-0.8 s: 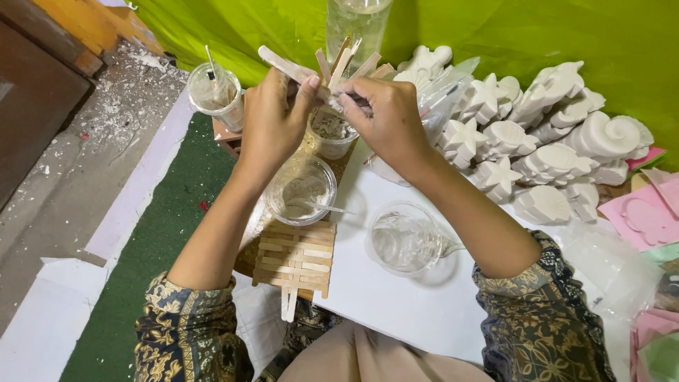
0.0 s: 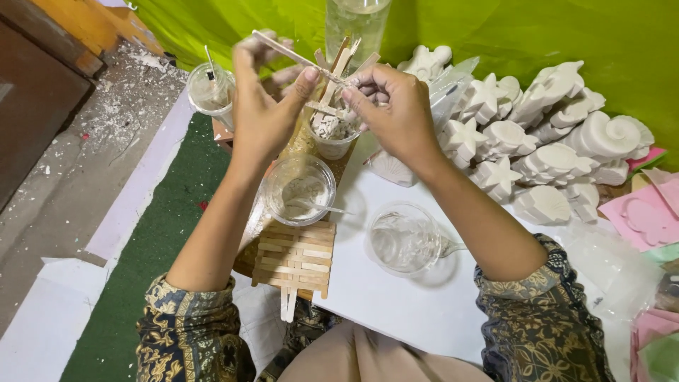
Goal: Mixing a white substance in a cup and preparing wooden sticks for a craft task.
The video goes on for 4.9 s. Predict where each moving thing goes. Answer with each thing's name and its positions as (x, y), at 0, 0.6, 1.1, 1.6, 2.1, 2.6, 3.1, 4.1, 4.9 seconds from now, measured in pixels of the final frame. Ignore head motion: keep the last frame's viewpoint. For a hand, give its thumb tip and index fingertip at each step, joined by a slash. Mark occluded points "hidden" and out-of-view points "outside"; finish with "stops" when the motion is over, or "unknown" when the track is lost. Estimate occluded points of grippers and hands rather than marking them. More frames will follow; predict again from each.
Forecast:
plaster-coated wooden popsicle stick: (302, 59) (332, 80) (334, 71) (335, 72) (332, 79) (331, 80) (329, 84) (323, 92) (326, 99)
left hand: (311, 68)/(276, 44) (338, 97)/(332, 87) (338, 88)/(333, 87) (336, 83)/(329, 86) (327, 89)/(320, 100) (327, 90)/(323, 91) (330, 94)/(322, 101) (329, 95)/(323, 90) (327, 109)/(314, 103)
right hand: (345, 93)/(349, 95) (341, 85)/(340, 70) (349, 66)/(341, 80) (348, 66)/(337, 75) (343, 71)/(347, 72) (339, 85)/(343, 84) (334, 85)/(326, 89) (332, 93)/(327, 79) (343, 92)/(337, 92)

